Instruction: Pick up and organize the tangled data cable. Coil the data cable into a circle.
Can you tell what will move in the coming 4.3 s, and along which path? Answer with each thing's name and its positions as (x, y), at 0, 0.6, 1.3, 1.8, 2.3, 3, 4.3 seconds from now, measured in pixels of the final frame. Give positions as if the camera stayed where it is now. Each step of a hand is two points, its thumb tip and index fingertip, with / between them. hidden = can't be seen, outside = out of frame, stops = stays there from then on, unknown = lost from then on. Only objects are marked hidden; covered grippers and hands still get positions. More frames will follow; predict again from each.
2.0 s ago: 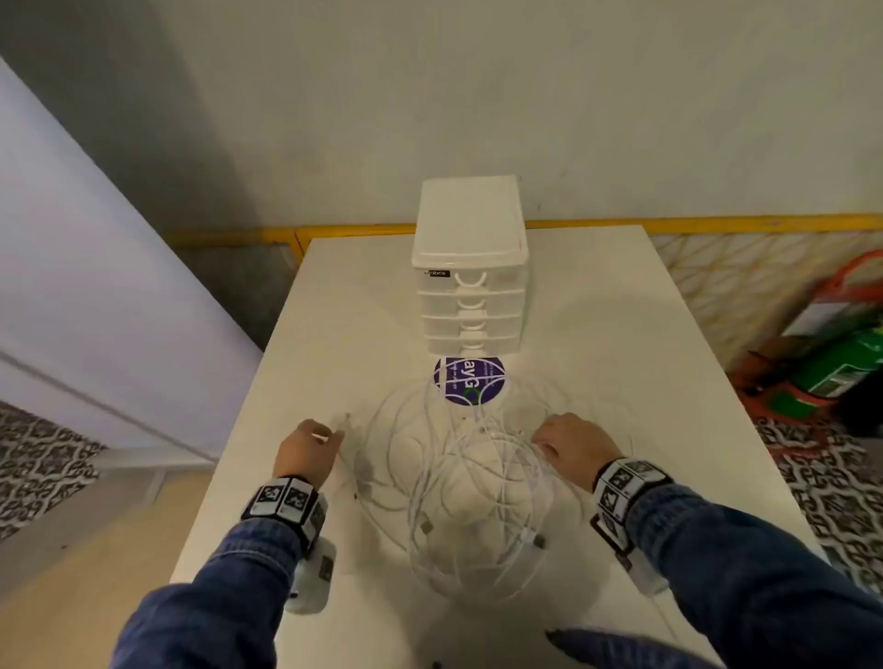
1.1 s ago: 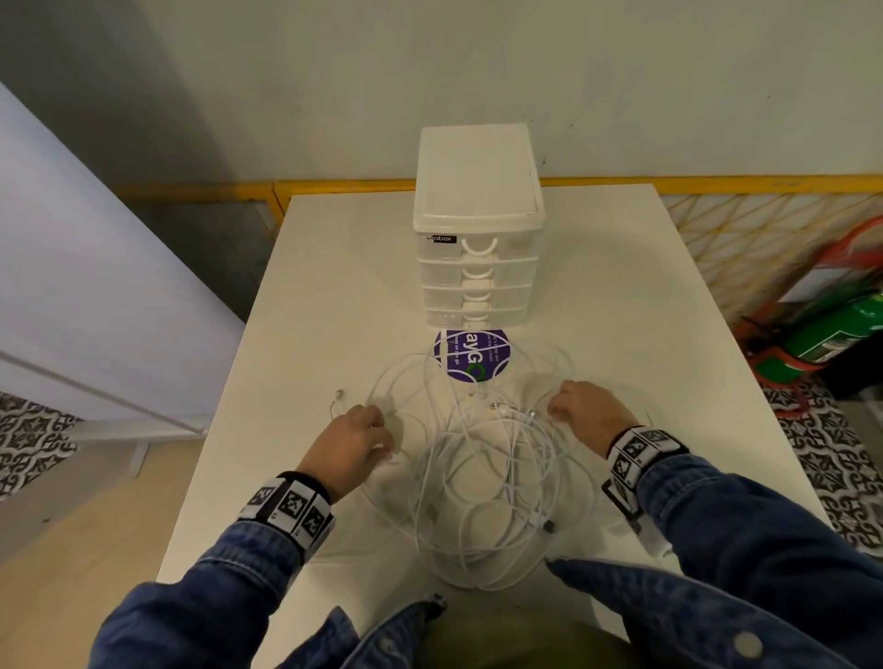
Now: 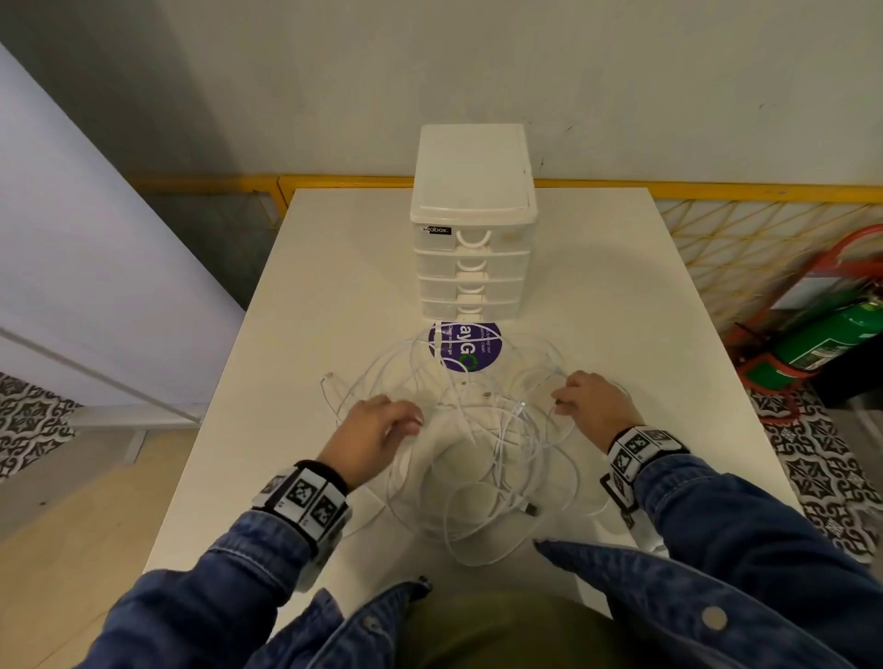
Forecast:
bunch of white data cables: (466, 444) (464, 445) (451, 432) (478, 440) (476, 426) (491, 421) (503, 439)
left hand: (416, 421)/(421, 426) (459, 412)/(451, 420) (485, 475)/(479, 472) (470, 363)/(446, 371) (459, 294)/(477, 298) (475, 317)/(504, 305) (492, 291)/(508, 354)
right hand: (557, 402)/(554, 396) (503, 402)/(512, 383) (551, 379)/(557, 387) (537, 315)/(531, 295) (497, 314)/(473, 291) (510, 327)/(498, 293) (480, 360)/(467, 403)

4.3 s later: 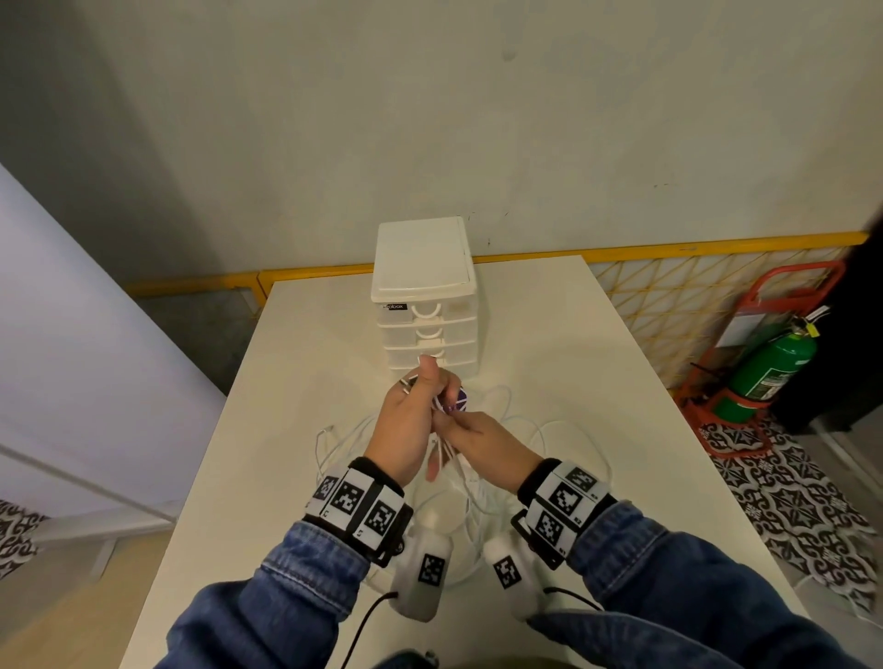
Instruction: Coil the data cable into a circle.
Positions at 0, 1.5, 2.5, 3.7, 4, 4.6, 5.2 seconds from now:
bunch of white data cables: (455, 476) (456, 453) (448, 451) (454, 445) (444, 435) (433, 419) (424, 431)
left hand: (429, 350)/(449, 400) (415, 367)/(422, 411) (374, 256)/(402, 281) (428, 311)/(430, 360) (333, 254)/(351, 303) (391, 279)/(400, 331) (320, 257)/(346, 285)
right hand: (431, 410)/(425, 449) (507, 338)/(511, 345) (451, 392)/(441, 403) (475, 386)/(483, 393) (488, 406)/(490, 414) (454, 367)/(481, 303) (432, 421)/(422, 429)

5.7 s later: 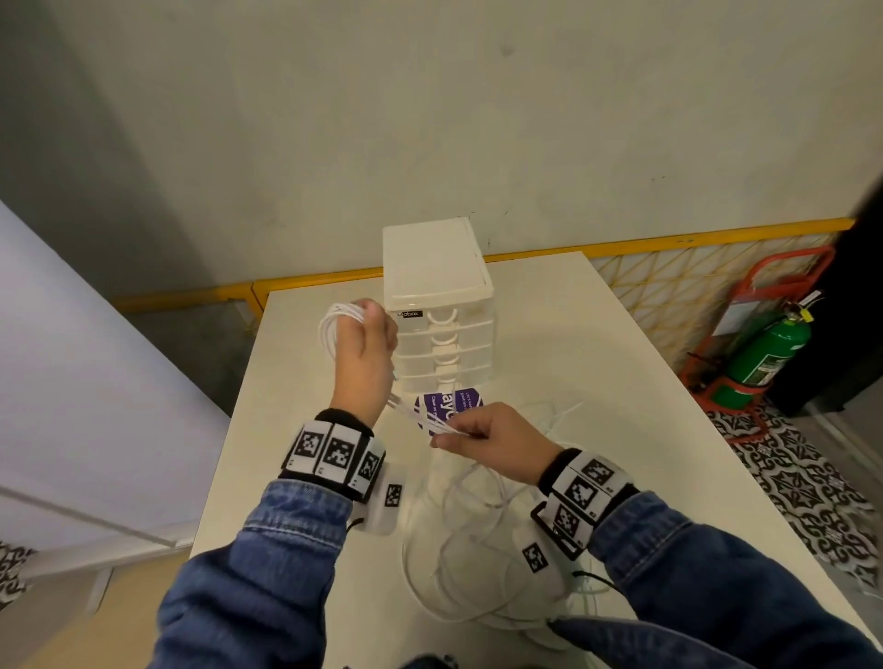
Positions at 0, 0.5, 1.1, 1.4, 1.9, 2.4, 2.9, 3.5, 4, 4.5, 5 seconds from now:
bunch of white data cables: (462, 476) (468, 491) (465, 464) (471, 456) (477, 453) (475, 445) (476, 441) (472, 442) (496, 459) (472, 382) (446, 398)
left hand: (370, 302)/(385, 328) (451, 392)/(429, 436) (398, 337)/(381, 374) (421, 341)/(406, 375) (403, 338)/(396, 369) (417, 340)/(407, 385) (380, 337)/(378, 377) (314, 332)/(330, 364) (502, 358)/(484, 405) (385, 252)/(415, 300) (307, 255)/(356, 274)
right hand: (433, 440)/(456, 459) (444, 408)/(445, 405) (494, 432)/(500, 423) (474, 406)/(469, 390) (513, 411)/(521, 392) (493, 420)/(491, 417) (531, 413)/(529, 409) (610, 437)/(615, 456) (469, 377)/(463, 325) (479, 380)/(481, 390) (464, 414)/(480, 426)

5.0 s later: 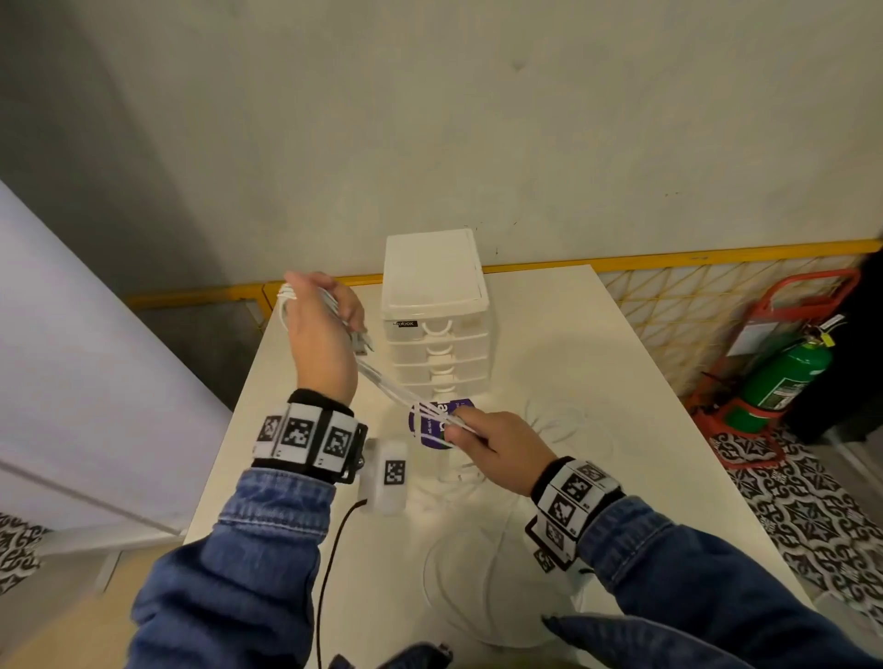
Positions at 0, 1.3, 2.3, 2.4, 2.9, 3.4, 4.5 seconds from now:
bunch of white data cables: (428, 414) (482, 406) (455, 376) (444, 366) (408, 368) (457, 398) (445, 397)
left hand: (295, 268)/(342, 289) (435, 337)/(409, 383) (433, 317)/(451, 379) (387, 299)/(436, 341) (327, 296)/(366, 294) (462, 376)/(440, 418) (447, 363)/(438, 396)
right hand: (448, 429)/(463, 443) (503, 415)/(498, 388) (469, 400)/(467, 389) (461, 414)/(459, 412) (452, 418)/(433, 387) (446, 406)/(461, 400) (476, 401)/(476, 352)

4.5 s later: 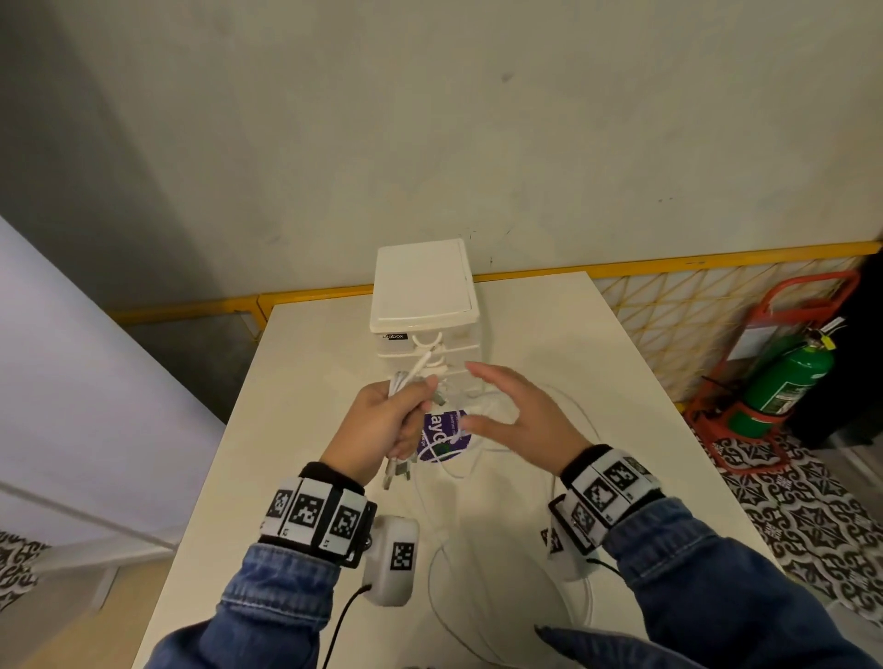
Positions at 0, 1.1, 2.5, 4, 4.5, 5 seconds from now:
bunch of white data cables: (430, 414) (437, 436) (348, 396) (406, 393) (408, 402) (326, 396)
left hand: (432, 379)/(423, 413) (439, 406)/(443, 437) (367, 348)/(384, 380) (348, 336)/(399, 377) (370, 339)/(435, 334) (300, 341)/(315, 350)
right hand: (463, 417)/(463, 366) (445, 452)/(440, 421) (404, 450)/(389, 441) (434, 408)/(452, 343) (429, 443)/(413, 437) (425, 488)/(409, 471)

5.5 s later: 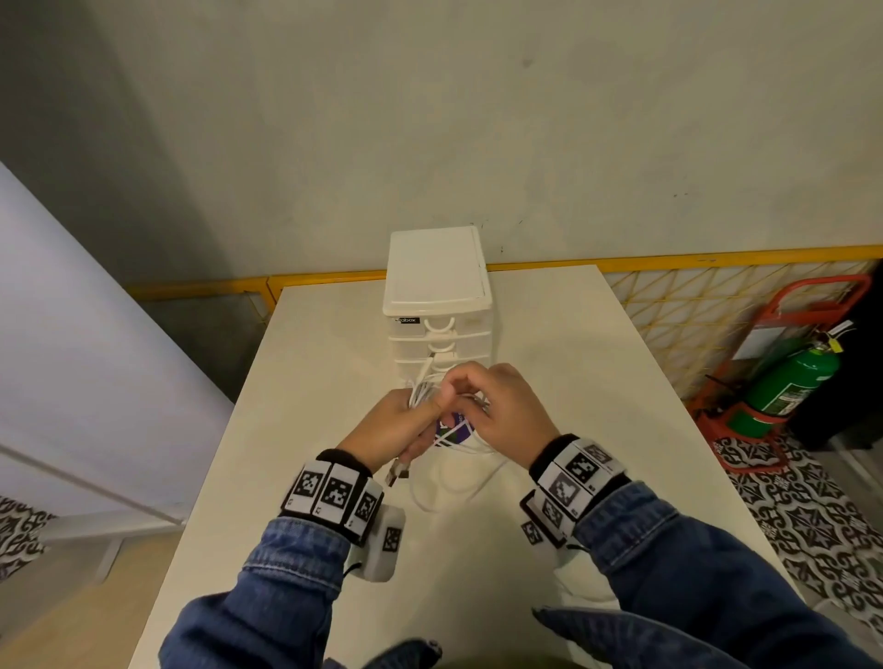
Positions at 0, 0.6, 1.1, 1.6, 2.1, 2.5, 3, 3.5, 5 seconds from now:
bunch of white data cables: (435, 411) (400, 376) (404, 376) (424, 383) (394, 381) (393, 385) (397, 384) (452, 398) (410, 390)
left hand: (455, 386)/(427, 441) (361, 332)/(362, 356) (346, 345)/(355, 366) (406, 363)/(407, 392) (365, 359)/(354, 366) (365, 368)/(367, 373) (398, 355)/(412, 368) (489, 425)/(456, 439) (417, 340)/(424, 377)
right hand: (454, 399)/(446, 387) (526, 396)/(512, 387) (568, 413)/(550, 386) (465, 420)/(484, 342) (489, 415)/(477, 435) (531, 421)/(522, 401) (481, 431)/(490, 400) (483, 362)/(466, 362) (433, 405)/(434, 408)

